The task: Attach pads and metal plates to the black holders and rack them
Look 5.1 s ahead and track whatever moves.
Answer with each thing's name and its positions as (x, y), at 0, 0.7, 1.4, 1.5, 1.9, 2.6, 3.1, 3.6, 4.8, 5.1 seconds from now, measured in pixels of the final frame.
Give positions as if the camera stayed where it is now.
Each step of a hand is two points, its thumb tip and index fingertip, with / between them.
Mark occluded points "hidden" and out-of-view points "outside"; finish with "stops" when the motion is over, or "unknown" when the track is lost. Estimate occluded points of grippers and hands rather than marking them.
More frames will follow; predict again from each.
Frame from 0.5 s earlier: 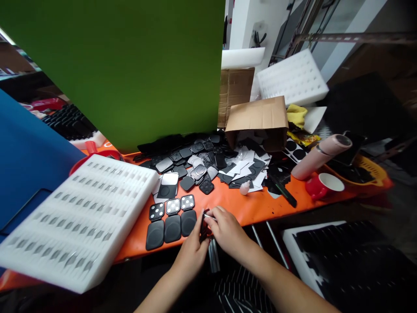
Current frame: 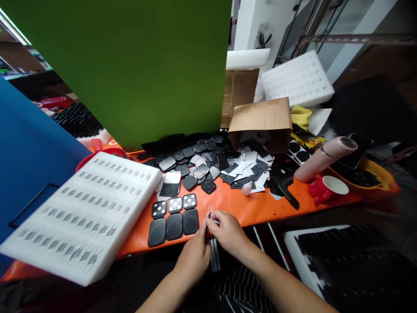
black square plate with silver dots: (208, 226) (202, 221) (203, 218) (199, 218) (210, 229) (201, 202) stops
black rounded holder cover: (208, 230) (201, 226) (205, 225) (202, 225) (211, 233) (207, 224) (209, 224) (206, 218) (202, 218) (202, 218)
black square holder with dotted plate: hidden hidden hidden hidden hidden hidden (208, 185) (223, 195) (206, 223) (205, 221)
small metal pry tool: hidden hidden (221, 220) (220, 223) hidden hidden hidden hidden (208, 222) (207, 224)
left hand: (209, 241)/(209, 218) (206, 226)/(209, 216) (207, 223)/(210, 218) (204, 220)/(207, 219) (210, 236)/(217, 223) (202, 203)/(199, 192) (214, 233)/(215, 212) (208, 217)/(209, 203) (208, 242)/(205, 215) (209, 235)/(208, 214)
right hand: (208, 219)/(213, 226) (210, 218)/(210, 227) (221, 210)/(216, 221) (219, 213)/(214, 223) (217, 218)/(218, 232) (227, 203)/(226, 208) (211, 184)/(216, 189) (229, 192)/(231, 199) (209, 224)/(208, 226) (202, 229)/(207, 230)

